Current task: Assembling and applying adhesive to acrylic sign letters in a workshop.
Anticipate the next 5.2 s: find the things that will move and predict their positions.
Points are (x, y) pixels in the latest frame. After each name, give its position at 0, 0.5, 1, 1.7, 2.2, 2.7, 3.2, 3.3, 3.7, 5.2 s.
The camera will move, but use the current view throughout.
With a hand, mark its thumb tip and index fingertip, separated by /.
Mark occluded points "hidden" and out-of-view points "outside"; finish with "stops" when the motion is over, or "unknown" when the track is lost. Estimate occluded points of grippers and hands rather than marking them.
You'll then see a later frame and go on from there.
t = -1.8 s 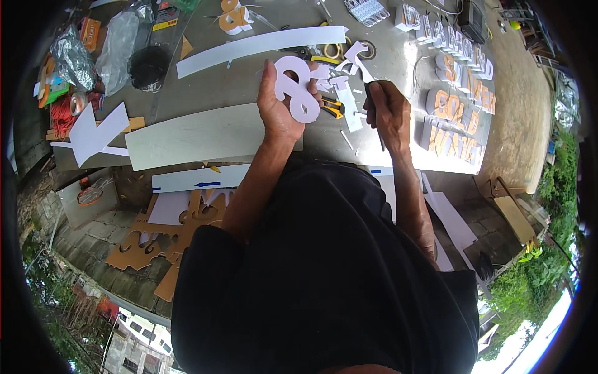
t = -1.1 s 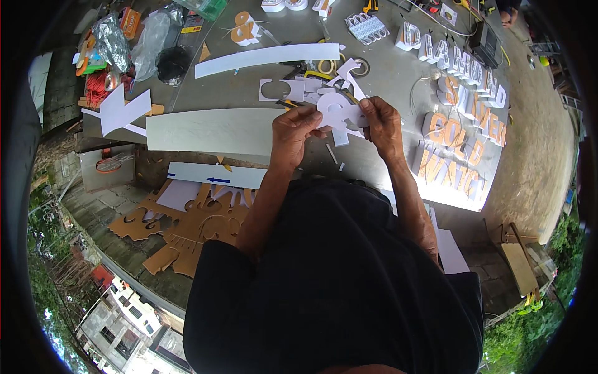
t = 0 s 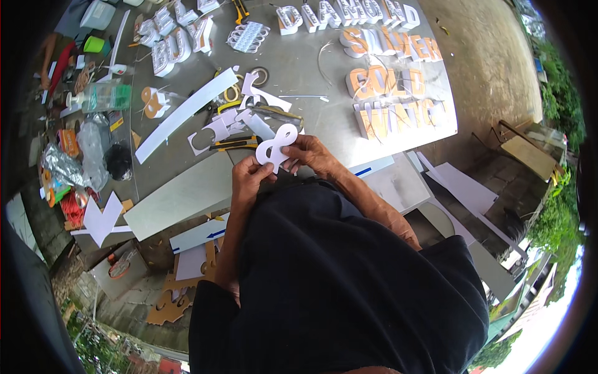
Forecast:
flat white ampersand cutout: (276, 148) (286, 152) (307, 124) (302, 112) (290, 109) (239, 109) (223, 141) (229, 141) (231, 141) (221, 136)
3D ampersand letter with brown face and white sides: (154, 102) (154, 102) (154, 102) (149, 119) (166, 159) (204, 137) (211, 148) (210, 150) (213, 151) (198, 148)
left hand: (271, 164)/(270, 165) (281, 167)/(275, 171) (181, 123)/(168, 126) (159, 124)/(134, 124) (170, 174)/(169, 151) (221, 144)/(213, 118) (202, 143)/(225, 120) (202, 144)/(226, 121) (205, 152)/(235, 122) (236, 163)/(225, 124)
right hand: (284, 147)/(282, 149) (291, 156)/(291, 147) (312, 124)/(316, 113) (309, 109)/(309, 98) (296, 103)/(294, 92) (246, 113)/(240, 93) (243, 162)/(213, 124) (252, 174)/(210, 127) (246, 174)/(211, 120) (224, 168)/(226, 101)

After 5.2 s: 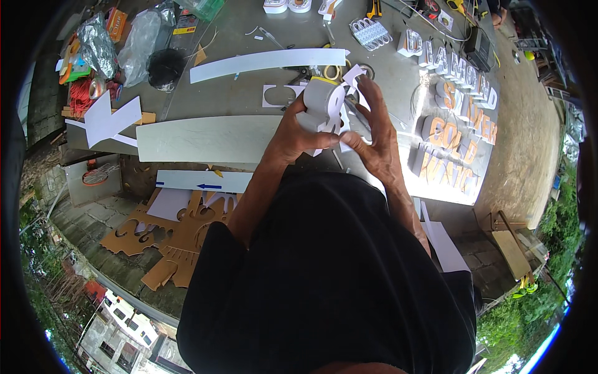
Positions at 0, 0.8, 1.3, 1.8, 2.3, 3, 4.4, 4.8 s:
3D ampersand letter with brown face and white sides: (322, 108) (354, 115) (355, 140) (349, 160) (347, 162) (330, 140) (347, 88) (356, 81)
left hand: (334, 141)/(333, 98) (355, 142)/(342, 88) (355, 153)/(339, 119) (349, 177)/(338, 127) (348, 181)/(338, 131) (325, 142)/(329, 123) (349, 85)/(341, 88) (334, 99)/(341, 82)
right hand: (333, 142)/(361, 83) (356, 112)/(361, 100) (373, 123)/(359, 102) (366, 156)/(359, 123) (364, 163)/(355, 127) (336, 117)/(334, 112) (376, 103)/(361, 107) (385, 97)/(369, 99)

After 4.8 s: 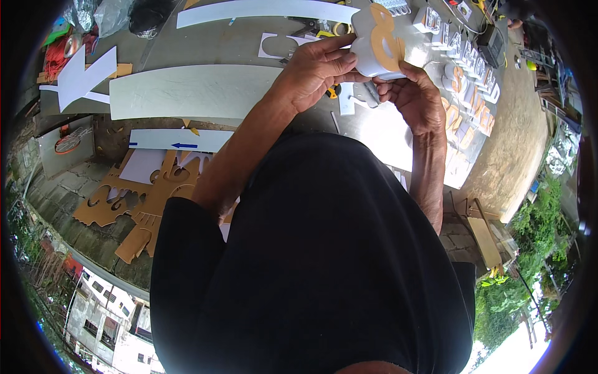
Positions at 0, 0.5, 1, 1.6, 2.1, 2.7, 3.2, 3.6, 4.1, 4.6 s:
3D ampersand letter with brown face and white sides: (378, 42) (383, 48) (392, 52) (378, 69) (356, 65) (339, 60) (347, 75) (331, 60) (339, 76) (347, 84)
left hand: (352, 56)/(359, 40) (351, 62)/(363, 48) (351, 67)/(364, 52) (383, 82)/(347, 13) (368, 67)/(339, 11) (334, 47)/(327, 18) (368, 91)/(339, 20) (325, 52)/(316, 16) (360, 92)/(332, 22) (348, 119)/(335, 23)
right hand: (408, 65)/(388, 65) (410, 79)/(391, 78) (417, 86)/(396, 76) (394, 108)/(396, 77) (372, 107)/(384, 80) (368, 119)/(372, 80) (358, 121)/(375, 75) (376, 131)/(375, 77) (354, 124)/(365, 90) (356, 120)/(384, 88)

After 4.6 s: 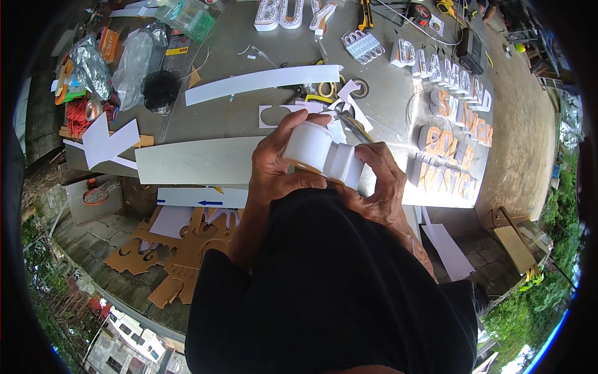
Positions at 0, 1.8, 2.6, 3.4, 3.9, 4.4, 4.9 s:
3D ampersand letter with brown face and white sides: (321, 154) (396, 114) (352, 155) (365, 154) (359, 153) (379, 150) hidden
left hand: (326, 185)/(301, 105) (311, 167)/(310, 168) (355, 153)/(351, 156) (367, 155)/(362, 152) (359, 151)/(355, 151) (347, 168)/(350, 170) (377, 256)/(357, 237)
right hand: (338, 181)/(354, 150) (410, 136)/(400, 131) (365, 171)/(356, 168) (377, 172)/(369, 169) (372, 171)/(365, 168) (391, 165)/(381, 164) (398, 159)/(384, 154)

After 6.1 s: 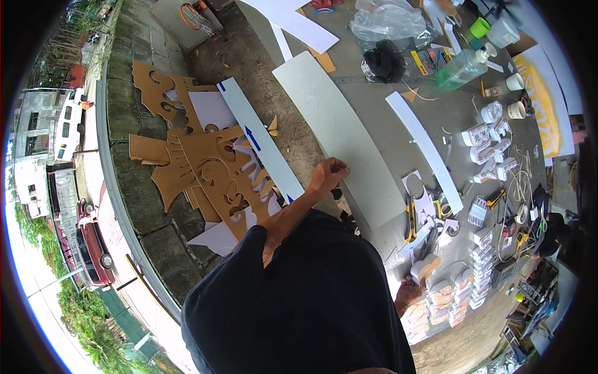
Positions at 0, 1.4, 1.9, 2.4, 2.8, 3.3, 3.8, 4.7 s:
3D ampersand letter with brown face and white sides: (425, 269) (424, 272) (420, 265) (420, 264) (419, 264) (419, 263) (429, 262) (493, 195)
left hand: (347, 171)/(345, 170) (331, 168)/(330, 173) (318, 144)/(319, 153) (315, 142)/(318, 153) (303, 136)/(310, 147) (315, 124)/(322, 123) (309, 125)/(293, 118) (317, 144)/(303, 131)
right hand: (426, 279)/(421, 272) (422, 283)/(419, 277) (417, 281)/(412, 271) (416, 280)/(411, 270) (414, 277)/(411, 268) (416, 279)/(411, 267) (425, 279)/(419, 267) (493, 206)/(487, 200)

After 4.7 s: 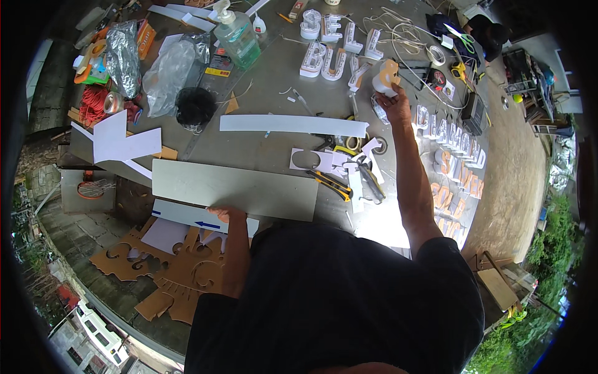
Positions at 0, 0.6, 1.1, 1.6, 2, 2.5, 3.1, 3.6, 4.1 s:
bundle of white LED modules: (380, 111) (380, 111) (380, 111) (380, 111) (380, 111) (380, 111) (398, 116) (400, 136) (399, 137)
left hand: (233, 196)/(217, 198) (224, 190)/(219, 196) (210, 205)/(212, 210) (230, 198)/(219, 202) (233, 199)/(219, 200) (227, 195)/(217, 202) (229, 197)/(221, 201) (206, 201)/(218, 191) (199, 206)/(205, 208)
right hand: (396, 85)/(388, 84) (389, 90)/(386, 93) (391, 87)/(388, 91) (385, 88)/(385, 92) (383, 86)/(381, 93) (381, 87)/(382, 94) (384, 116)/(394, 107) (386, 149)/(399, 133) (406, 139)/(410, 137)

